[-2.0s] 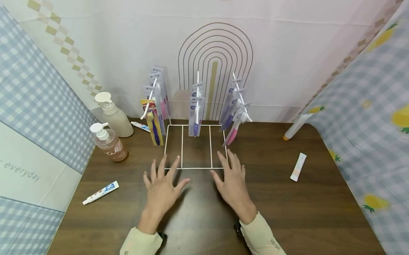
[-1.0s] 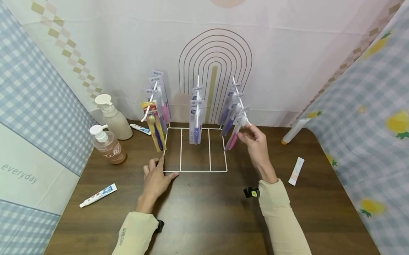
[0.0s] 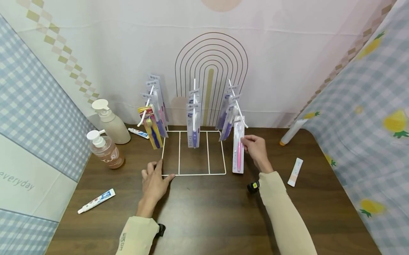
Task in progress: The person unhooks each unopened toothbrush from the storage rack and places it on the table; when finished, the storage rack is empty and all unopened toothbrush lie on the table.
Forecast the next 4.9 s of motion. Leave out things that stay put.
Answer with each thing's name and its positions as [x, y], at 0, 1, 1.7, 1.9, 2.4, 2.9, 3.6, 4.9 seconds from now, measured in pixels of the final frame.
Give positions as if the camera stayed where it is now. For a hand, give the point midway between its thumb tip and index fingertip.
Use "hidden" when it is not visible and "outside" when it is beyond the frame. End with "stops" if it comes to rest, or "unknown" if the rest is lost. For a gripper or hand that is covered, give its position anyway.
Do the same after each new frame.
packaged pink toothbrush: [238, 145] [232, 154] stops
packaged purple toothbrush: [229, 123] [229, 123] [229, 123] [229, 123] [229, 123] [229, 123] [231, 119] [242, 151]
right hand: [243, 138] [235, 148] [235, 147] [235, 146] [238, 134] [234, 123] [234, 123] [245, 148]

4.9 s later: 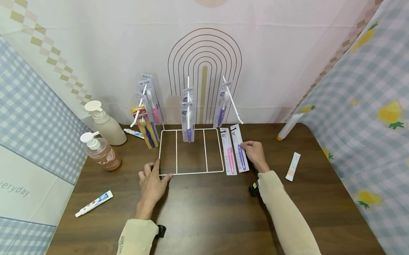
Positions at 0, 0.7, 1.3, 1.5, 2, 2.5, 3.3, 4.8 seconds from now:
packaged purple toothbrush: [222, 108] [222, 108] [222, 108] [222, 108] [222, 108] [222, 108] [220, 109] [247, 143]
right hand: [242, 144] [241, 147] [241, 148] [242, 148] [243, 145] [229, 120] [224, 112] [249, 134]

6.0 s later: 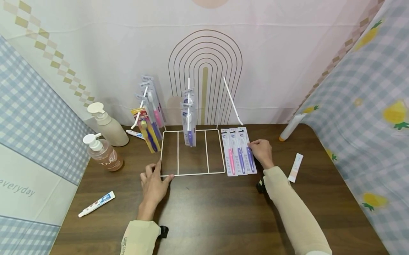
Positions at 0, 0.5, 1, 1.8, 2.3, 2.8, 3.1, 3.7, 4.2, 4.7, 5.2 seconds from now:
packaged purple toothbrush: [189, 127] [189, 127] [189, 127] [190, 126] [190, 129] [197, 132] [208, 143] [253, 146] [257, 149] stops
right hand: [250, 145] [250, 145] [245, 137] [195, 128] [196, 128] [203, 131] [213, 139] [254, 137] [259, 141] stops

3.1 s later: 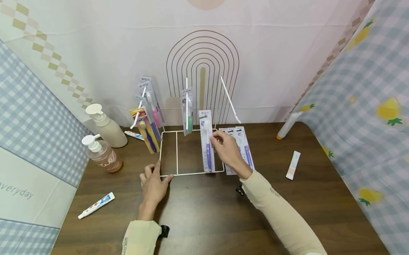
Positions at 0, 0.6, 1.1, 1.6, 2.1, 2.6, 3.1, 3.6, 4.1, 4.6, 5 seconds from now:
packaged purple toothbrush: [207, 142] [251, 145] [255, 148] stops
right hand: [211, 138] [252, 136] [257, 140] [257, 142] [257, 142] [257, 142] [236, 129] [201, 115] [193, 109] [193, 112] [201, 110]

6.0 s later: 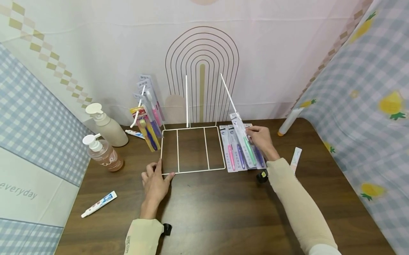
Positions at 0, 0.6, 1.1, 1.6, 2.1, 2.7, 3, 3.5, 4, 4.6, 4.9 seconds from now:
packaged green toothbrush: [245, 140] [266, 144] [264, 146] stops
blue toothbrush in yellow package: [146, 130] [146, 130] [146, 130] [146, 130] [146, 130] [146, 130] [146, 130] [146, 130] [147, 130] [150, 133] [154, 134]
left hand: [168, 165] [168, 165] [168, 165] [167, 165] [168, 165] [168, 165] [168, 165] [159, 158] [146, 133] [148, 133] [151, 132]
right hand: [247, 129] [271, 135] [269, 138] [268, 138] [267, 137] [227, 151] [220, 159] stops

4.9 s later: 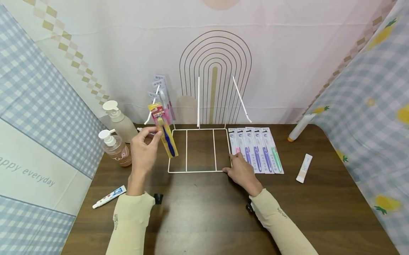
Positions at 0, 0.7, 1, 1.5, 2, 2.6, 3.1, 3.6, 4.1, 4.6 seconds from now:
blue toothbrush in yellow package: [165, 132] [180, 155] [178, 166] [170, 169] [164, 166] stops
left hand: [162, 131] [179, 149] [178, 159] [169, 161] [163, 160] [163, 160] [162, 160] [159, 147] [155, 119] [157, 116]

